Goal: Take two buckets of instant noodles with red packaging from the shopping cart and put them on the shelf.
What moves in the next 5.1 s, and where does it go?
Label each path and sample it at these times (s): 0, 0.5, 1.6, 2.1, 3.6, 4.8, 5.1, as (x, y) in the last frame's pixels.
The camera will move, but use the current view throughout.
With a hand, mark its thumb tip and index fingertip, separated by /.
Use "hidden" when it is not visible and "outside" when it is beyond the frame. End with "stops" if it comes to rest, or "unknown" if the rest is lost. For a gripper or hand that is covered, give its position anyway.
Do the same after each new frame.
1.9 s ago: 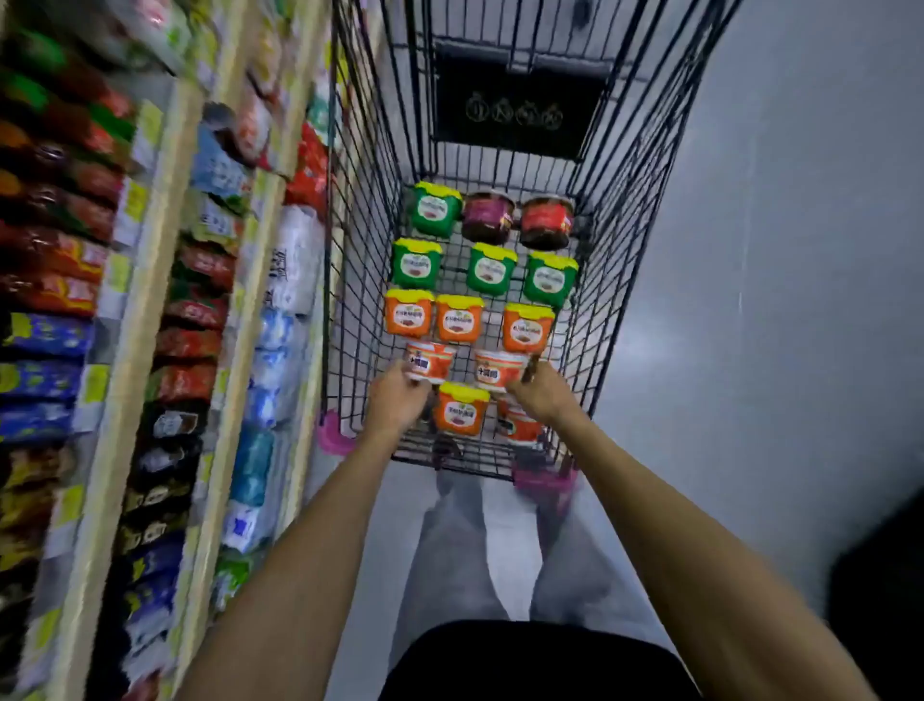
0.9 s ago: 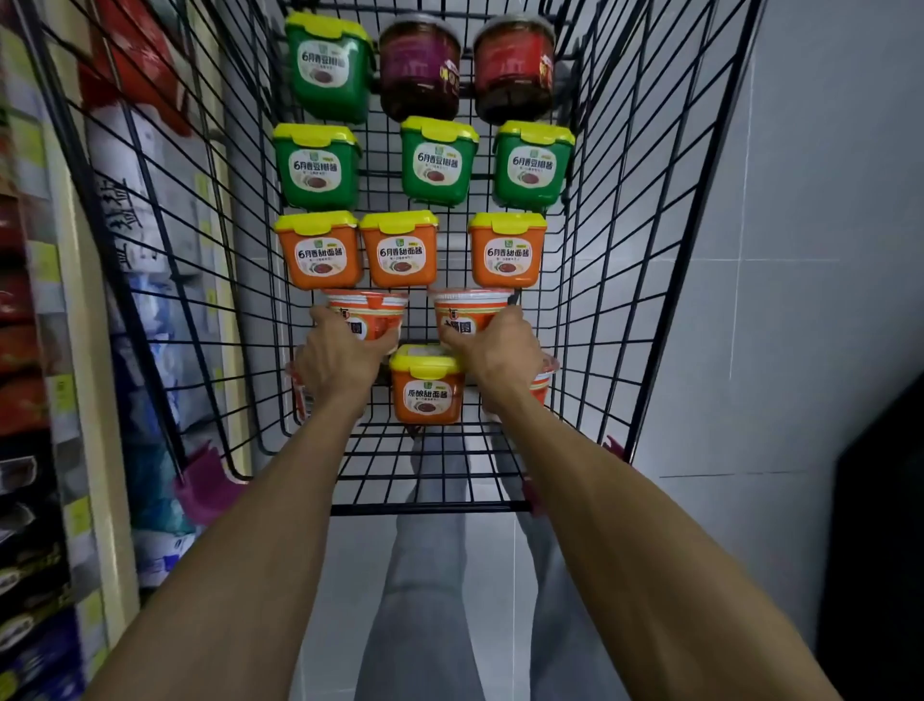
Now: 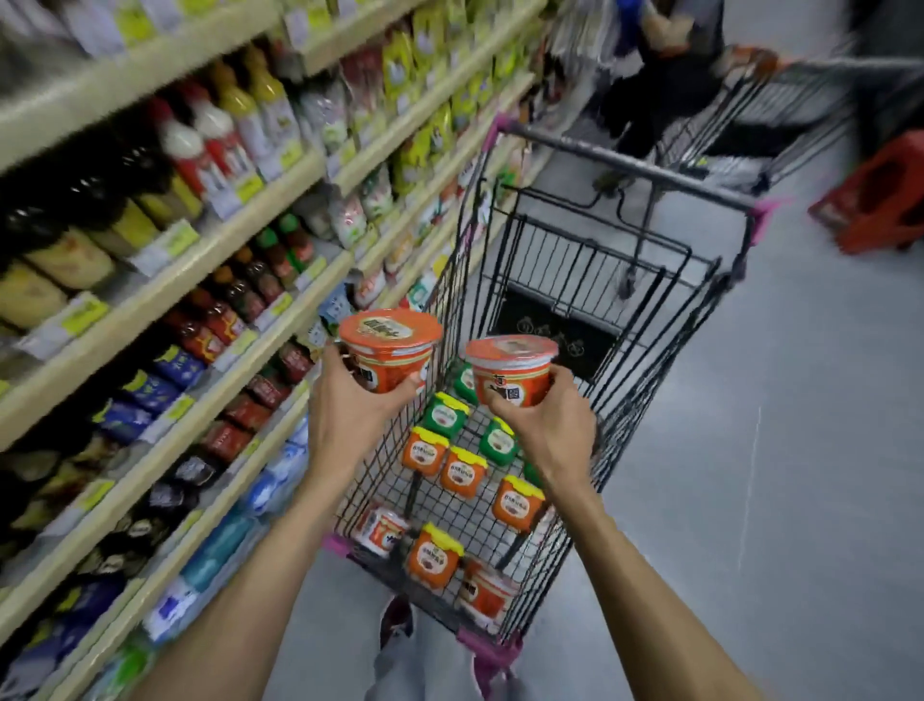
red instant noodle bucket: (390, 350) outside hidden hidden hidden hidden hidden
red instant noodle bucket: (511, 370) (240, 372) hidden hidden hidden hidden hidden
left hand: (417, 375)/(357, 345) (65, 533)/outside unknown
right hand: (485, 390)/(541, 369) (210, 441)/(289, 337) unknown

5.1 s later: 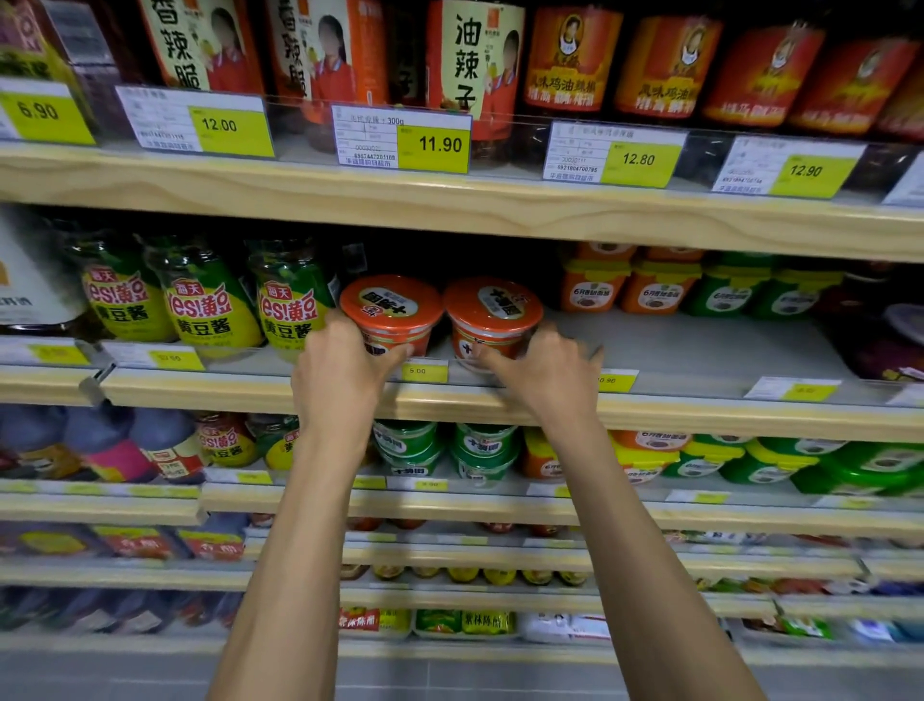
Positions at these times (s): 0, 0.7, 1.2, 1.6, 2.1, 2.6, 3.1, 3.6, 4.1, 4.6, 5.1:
left hand: (410, 344)/(346, 339) (439, 391)/(409, 346) (760, 488)/(724, 401) outside outside outside outside outside outside outside outside
right hand: (475, 344)/(537, 349) (574, 407)/(620, 357) outside outside unknown

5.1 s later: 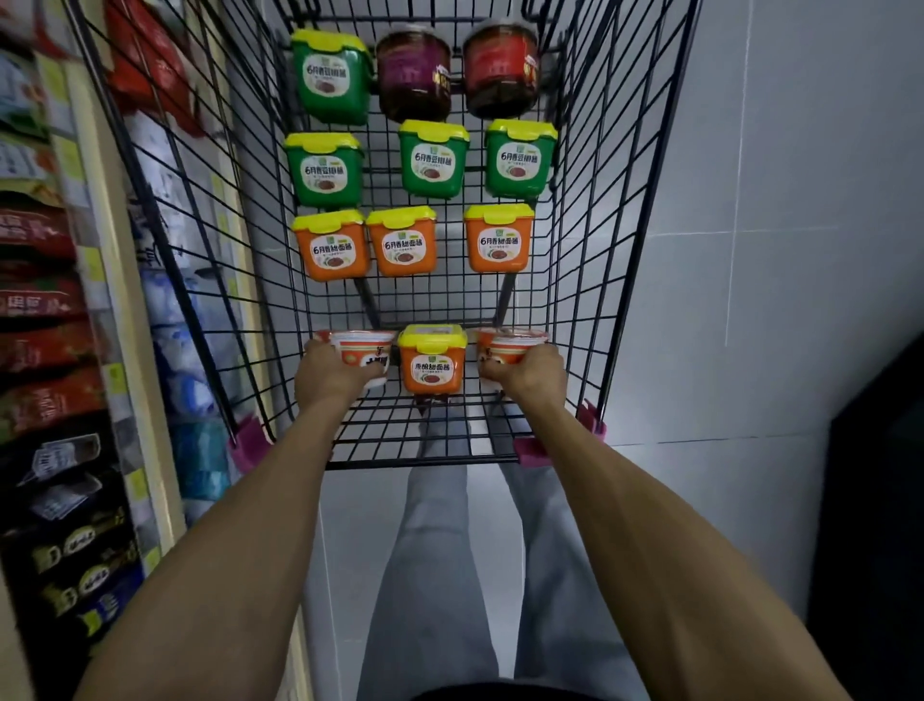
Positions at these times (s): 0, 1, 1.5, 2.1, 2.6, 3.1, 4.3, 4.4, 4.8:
red instant noodle bucket: (360, 354) hidden hidden hidden hidden outside hidden hidden outside

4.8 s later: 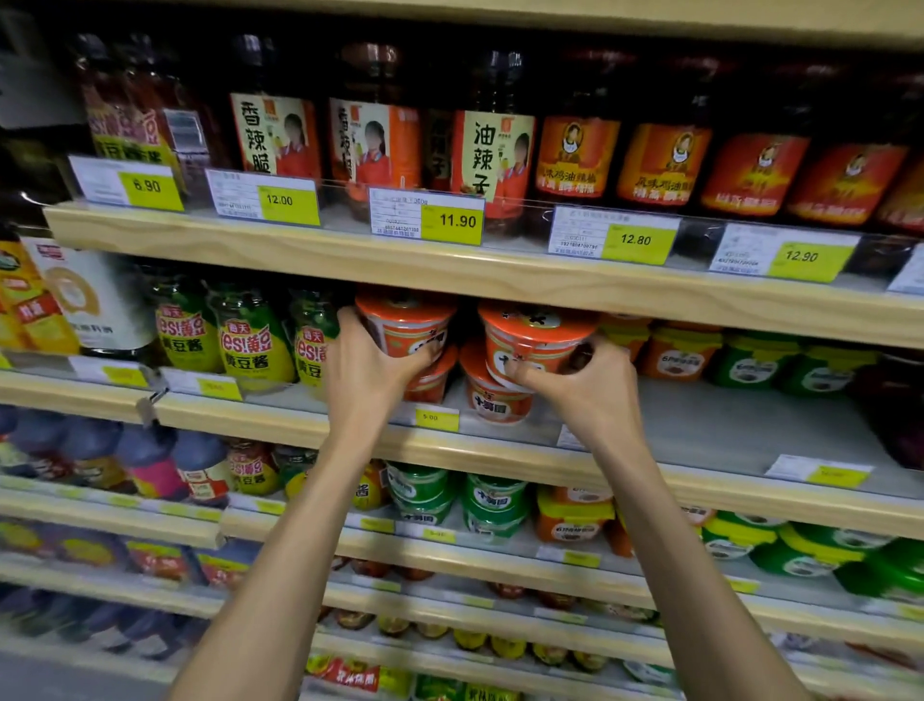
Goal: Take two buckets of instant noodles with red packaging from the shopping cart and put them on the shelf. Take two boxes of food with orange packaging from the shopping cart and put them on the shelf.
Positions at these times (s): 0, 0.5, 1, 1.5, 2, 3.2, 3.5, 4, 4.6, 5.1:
red instant noodle bucket: (536, 341) (513, 341) stops
left hand: (439, 341)/(366, 320) (435, 347)/(363, 323) (428, 357)/(367, 328) (418, 444)/(371, 379) (665, 585)/(625, 500) outside outside outside outside outside
right hand: (506, 366)/(547, 334) (488, 362)/(532, 336) (481, 370)/(535, 344) (535, 429)/(569, 388) (771, 634)/(798, 573) unknown

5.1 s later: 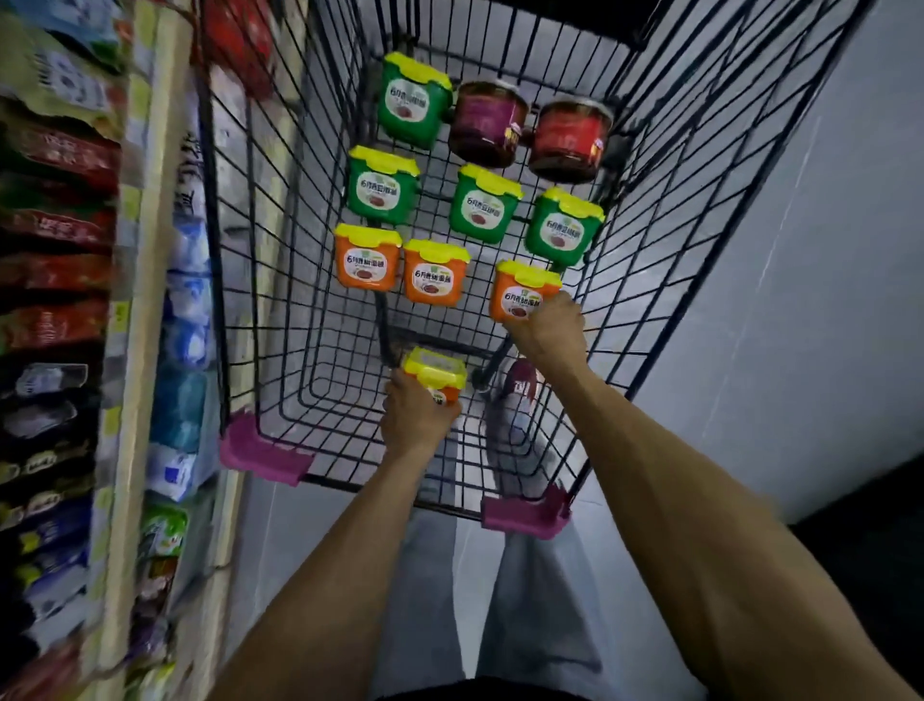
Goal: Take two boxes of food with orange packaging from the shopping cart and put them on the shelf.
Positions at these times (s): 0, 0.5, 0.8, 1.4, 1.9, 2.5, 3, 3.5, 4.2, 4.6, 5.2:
orange box with yellow lid: (433, 377) (427, 377) (408, 358) outside hidden hidden hidden outside outside hidden hidden
orange box with yellow lid: (524, 293) (527, 290) (531, 323) (443, 68) hidden hidden outside outside outside hidden hidden
left hand: (463, 403)/(400, 372) (461, 402)/(394, 376) (447, 390)/(373, 356) (97, 320)/outside unknown
right hand: (501, 313)/(555, 304) (491, 304)/(551, 300) (491, 337)/(539, 334) (373, 201)/(503, 136) unknown

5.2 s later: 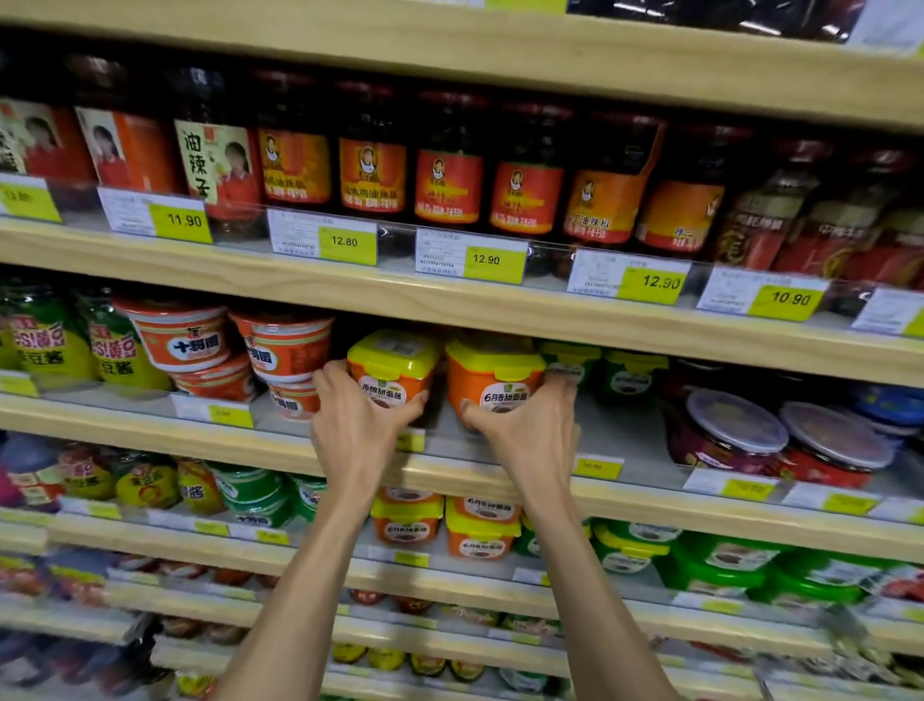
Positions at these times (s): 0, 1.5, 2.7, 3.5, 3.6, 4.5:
orange box with yellow lid: (391, 370) (380, 384) (416, 420) hidden hidden hidden
orange box with yellow lid: (494, 379) (461, 395) (497, 430) hidden hidden hidden
left hand: (425, 391)/(352, 373) (395, 411)/(339, 406) (710, 635)/(670, 562) outside outside unknown
right hand: (461, 401)/(538, 376) (456, 418)/(509, 398) outside unknown

